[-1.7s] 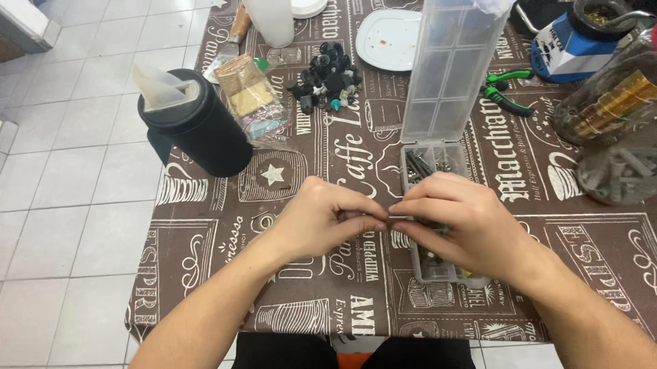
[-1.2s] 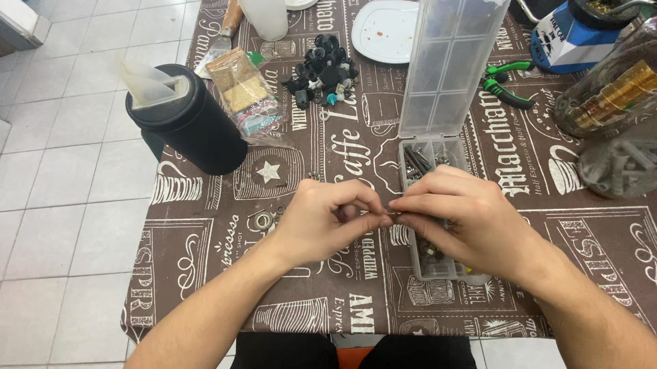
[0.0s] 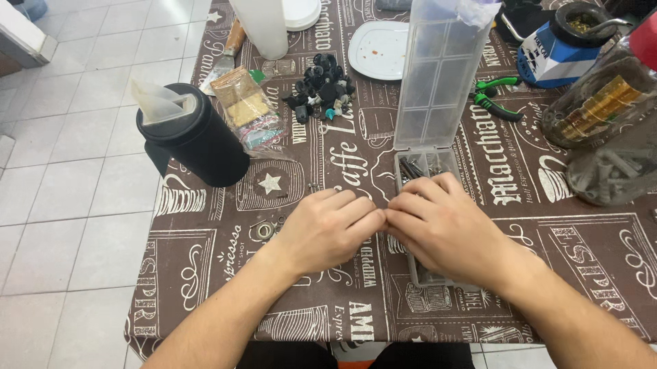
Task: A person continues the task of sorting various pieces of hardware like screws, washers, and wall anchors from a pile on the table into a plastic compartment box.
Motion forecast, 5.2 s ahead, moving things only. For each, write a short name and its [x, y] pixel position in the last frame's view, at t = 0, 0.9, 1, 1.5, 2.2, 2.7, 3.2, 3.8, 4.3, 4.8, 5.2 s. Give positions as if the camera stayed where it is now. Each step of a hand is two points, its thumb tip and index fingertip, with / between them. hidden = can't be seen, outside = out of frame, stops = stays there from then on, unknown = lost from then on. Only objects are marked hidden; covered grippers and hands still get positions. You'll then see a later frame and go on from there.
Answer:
small dark metal fastener: hidden [385, 210] [400, 198] hidden hidden hidden hidden hidden hidden hidden hidden
small metal nut: hidden hidden hidden hidden hidden hidden [380, 217] [382, 213] [423, 189] hidden hidden
left hand: [385, 219]/[371, 226] [384, 220]/[378, 214] [383, 217]/[376, 209] [328, 189]/[313, 191] [261, 213]/[280, 216] [279, 216]/[281, 216] [376, 225]/[376, 220] [374, 226]/[378, 221] [339, 193]/[333, 194] [318, 199]/[307, 199] [305, 199]/[307, 192]
right hand: [384, 231]/[394, 228] [395, 221]/[391, 211] [409, 211]/[404, 197] [430, 200]/[426, 196] [418, 215]/[416, 206] [410, 224]/[408, 218] [392, 234]/[390, 221] [396, 227]/[394, 217] [429, 197]/[428, 195] stops

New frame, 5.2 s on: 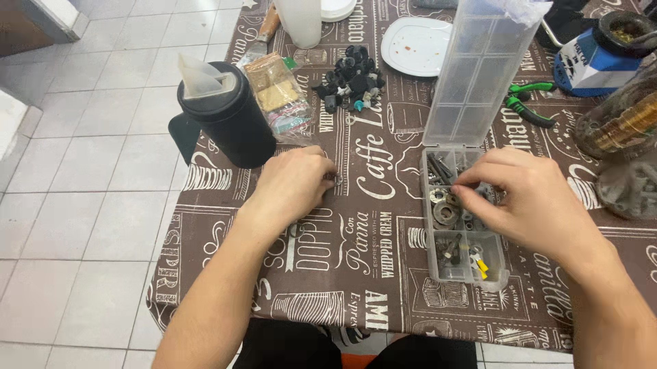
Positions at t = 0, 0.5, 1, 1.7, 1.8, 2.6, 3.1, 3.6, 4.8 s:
thin metal lock washer: [335, 178] [375, 188] [407, 204] [454, 201] [455, 206] hidden hidden hidden hidden
small silver washer: hidden hidden hidden hidden hidden [314, 203] [410, 212] [451, 183] hidden
left hand: [329, 188]/[331, 182] [371, 196]/[369, 193] [397, 211]/[401, 204] [371, 199]/[362, 189] [363, 196]/[354, 181] [304, 209]/[309, 204] [407, 217]/[403, 212] [395, 196]/[392, 194] [287, 229]/[303, 194]
right hand: [459, 195]/[459, 194] [433, 215]/[434, 208] [421, 220]/[421, 204] [459, 208]/[462, 210] [462, 215]/[465, 219] [437, 233]/[432, 227] [420, 225]/[418, 207] [460, 190]/[460, 183] [446, 216]/[432, 207]

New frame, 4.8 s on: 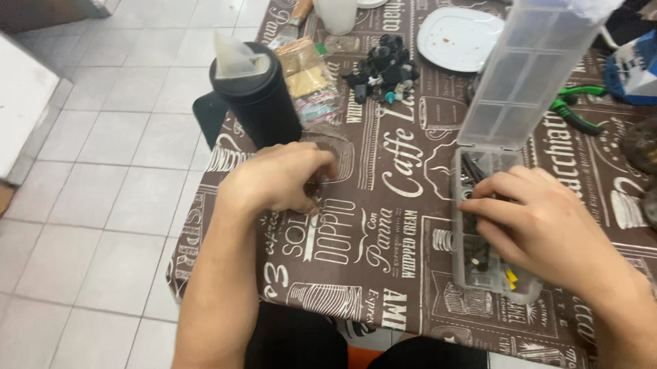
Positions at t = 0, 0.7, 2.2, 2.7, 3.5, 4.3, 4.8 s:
tiny metal screw: hidden hidden [452, 210] [453, 204] [494, 175] hidden hidden
left hand: [311, 219]/[330, 185] [323, 187]/[317, 189] [455, 242]/[451, 219] [453, 224]/[458, 214] [424, 189]/[416, 181] [298, 213]/[302, 199] [319, 186]/[317, 186]
right hand: [480, 224]/[466, 212] [477, 227]/[463, 218] [452, 229]/[446, 211] [461, 219]/[454, 213] [502, 191]/[497, 178] [489, 202]/[489, 196] [488, 208]/[487, 198]

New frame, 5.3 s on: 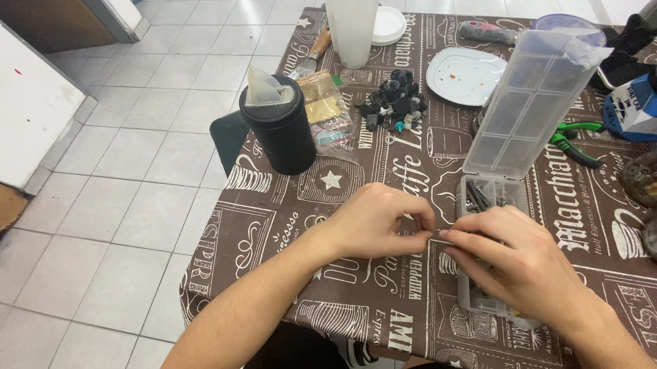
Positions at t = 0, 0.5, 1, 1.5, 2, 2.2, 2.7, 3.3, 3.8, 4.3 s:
short silver screw: [435, 234] [451, 225] [455, 231] [459, 231] [491, 199] hidden hidden hidden hidden hidden
large flat metal washer: [321, 220] [321, 220] [321, 220] [321, 220] [321, 220] [321, 220] [321, 220] [382, 222] [449, 225] [456, 217]
left hand: [426, 242]/[430, 239] [442, 237]/[447, 233] [451, 238]/[455, 233] [455, 242]/[455, 237] [420, 209]/[422, 199] [381, 223]/[373, 218] [306, 231]/[317, 219] [380, 211]/[381, 202] [448, 236]/[449, 224] [444, 225]/[441, 219]
right hand: [452, 256]/[448, 240] [452, 246]/[450, 230] [458, 240]/[460, 231] [461, 237]/[462, 233] [501, 207]/[497, 203] [502, 204]/[503, 199] [492, 212]/[493, 207] [484, 227]/[483, 218] [460, 242]/[459, 230] [467, 232]/[467, 221]

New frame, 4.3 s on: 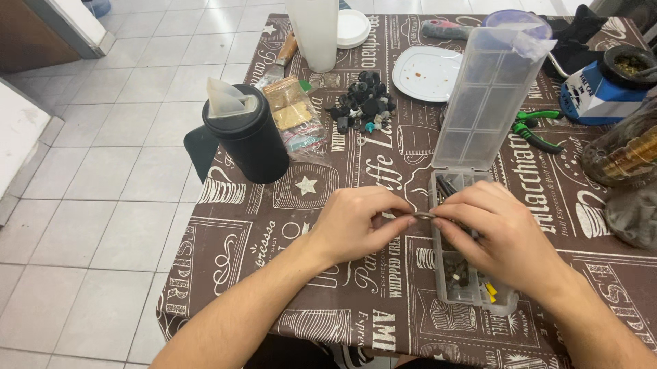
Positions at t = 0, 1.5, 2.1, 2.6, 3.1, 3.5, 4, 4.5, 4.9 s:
large flat metal washer: [424, 215] [458, 234] hidden hidden hidden hidden hidden hidden [456, 236]
small thin metal washer: hidden hidden hidden hidden hidden [424, 233] [431, 225] [459, 213] hidden
left hand: [414, 224]/[410, 218] [396, 215]/[380, 216] [371, 214]/[351, 214] [312, 257]/[315, 236] [378, 235]/[380, 226] [425, 243]/[419, 225] [427, 237]/[429, 231] [410, 216]/[413, 216] [394, 206]/[398, 203]
right hand: [436, 228]/[435, 218] [468, 236]/[470, 239] [455, 232]/[460, 237] [455, 227]/[458, 230] [450, 234]/[452, 232] [428, 251]/[428, 242] [440, 236]/[437, 231] [465, 220]/[464, 220] [467, 226]/[471, 225]

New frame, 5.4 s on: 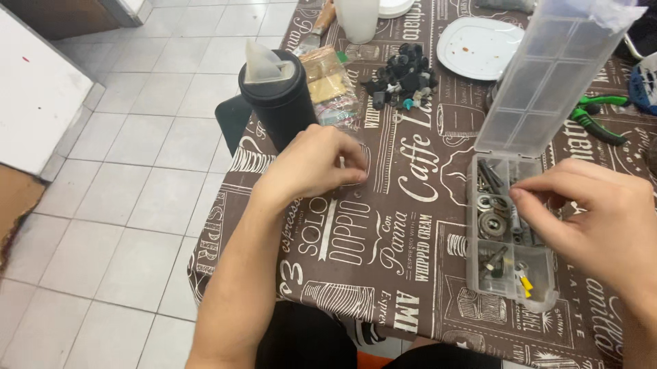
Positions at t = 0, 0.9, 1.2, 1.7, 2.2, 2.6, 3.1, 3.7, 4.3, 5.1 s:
small dark metal ring: [357, 195] [459, 212] [491, 199] [503, 196] hidden hidden hidden hidden hidden hidden
left hand: [365, 183]/[364, 180] [451, 219]/[456, 215] [453, 221]/[453, 215] [438, 212]/[429, 201] [436, 212]/[429, 199] [435, 211]/[430, 198] [435, 212]/[429, 199] [395, 172]/[385, 147] [396, 156]/[395, 144] [412, 177]/[402, 170]
right hand: [517, 190]/[517, 200] [462, 228]/[463, 214] [496, 209]/[494, 205] [506, 205]/[502, 202] [514, 206]/[509, 204] [513, 213]/[505, 210] [544, 210]/[538, 203] [560, 173]/[554, 203] [557, 166]/[599, 219] [541, 177]/[566, 224]

